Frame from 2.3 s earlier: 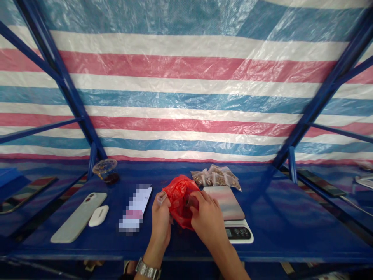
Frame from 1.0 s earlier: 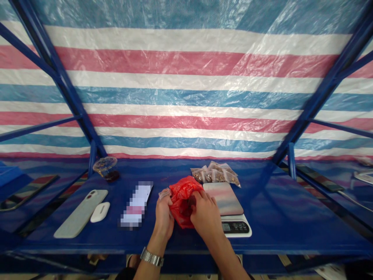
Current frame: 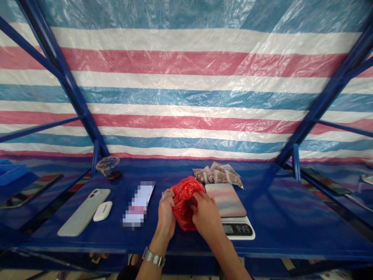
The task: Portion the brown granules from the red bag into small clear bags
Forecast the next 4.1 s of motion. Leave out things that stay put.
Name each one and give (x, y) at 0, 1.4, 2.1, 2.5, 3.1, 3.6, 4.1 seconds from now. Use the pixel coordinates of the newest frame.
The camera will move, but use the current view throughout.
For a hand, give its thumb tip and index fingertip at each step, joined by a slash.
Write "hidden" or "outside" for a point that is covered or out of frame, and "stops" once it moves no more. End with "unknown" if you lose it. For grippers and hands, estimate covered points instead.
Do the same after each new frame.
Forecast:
red plastic bag: (186, 201) (183, 194) (183, 194) (183, 194) (183, 194) (183, 194) (190, 198)
small clear zip bag: (167, 194) (184, 202) (171, 192) (176, 196) (182, 191) (202, 188) (214, 193)
small clear plastic measuring cup: hidden (188, 195) (191, 186) hidden hidden hidden hidden
left hand: (176, 200)/(172, 197) (190, 204)/(192, 192) (180, 191)/(177, 186) (178, 199)/(176, 185) (187, 198)/(179, 184) (186, 197)/(184, 184) (175, 193)/(169, 182)
right hand: (197, 207)/(190, 198) (199, 202)/(180, 189) (194, 191)/(192, 181) (181, 200)/(180, 191) (189, 192)/(188, 192) (212, 182)/(209, 182) (207, 194)/(211, 185)

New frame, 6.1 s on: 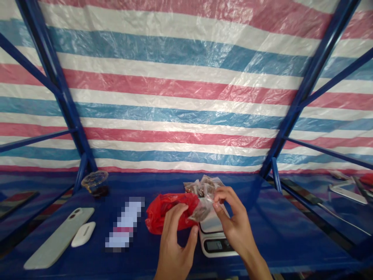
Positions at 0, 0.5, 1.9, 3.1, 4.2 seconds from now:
red plastic bag: (169, 211) (169, 211) (169, 211) (174, 214) (174, 223)
small clear zip bag: (203, 208) (189, 219) (187, 219) hidden hidden
left hand: (191, 225)/(187, 207) (197, 219)/(200, 229) (189, 216)/(189, 218) (157, 211)/(158, 202) (149, 213)/(153, 205)
right hand: (216, 201)/(215, 205) (198, 210)/(197, 210) (191, 212)/(192, 201) (188, 211)/(185, 207) (218, 198)/(221, 190)

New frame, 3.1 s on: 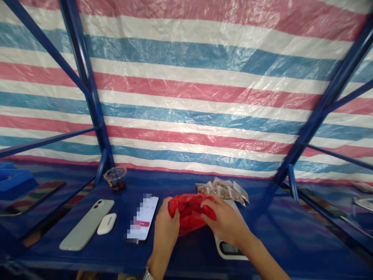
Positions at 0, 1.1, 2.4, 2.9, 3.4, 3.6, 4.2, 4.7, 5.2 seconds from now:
red plastic bag: (190, 213) (191, 221) (190, 218) (192, 214) (181, 214) (182, 213) (190, 219) (193, 218) (190, 217)
small clear plastic measuring cup: hidden (237, 196) (265, 223) stops
left hand: (174, 208)/(174, 199) (167, 210)/(170, 202) (174, 214)/(169, 202) (168, 218)/(166, 204) (158, 203)/(154, 201) (157, 199)/(156, 200) (175, 212)/(182, 207) (165, 227)/(178, 208) (184, 214)/(185, 204)
right hand: (205, 211)/(201, 207) (235, 201)/(237, 193) (214, 209)/(201, 200) (191, 231)/(182, 222) (195, 229)/(195, 231) (199, 220)/(199, 220) (206, 219)/(195, 212) (215, 216)/(205, 205) (199, 219)/(196, 214)

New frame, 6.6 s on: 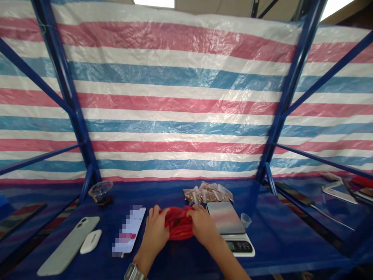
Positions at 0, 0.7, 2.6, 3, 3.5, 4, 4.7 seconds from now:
red plastic bag: (180, 222) (188, 226) (183, 231) (181, 229) (173, 225) stops
small clear zip bag: (209, 192) (209, 192) (179, 204) (188, 201) (183, 209) (182, 211) (224, 191)
left hand: (163, 224)/(171, 211) (170, 216)/(170, 204) (178, 205)/(179, 212) (173, 214)/(179, 210) (177, 222)/(177, 207) (176, 221)/(177, 207) (178, 217)/(176, 200)
right hand: (198, 221)/(188, 220) (215, 191)/(214, 192) (190, 200)/(187, 198) (187, 201)/(194, 194) (181, 211)/(180, 201) (183, 211)/(181, 203) (232, 194)/(235, 188)

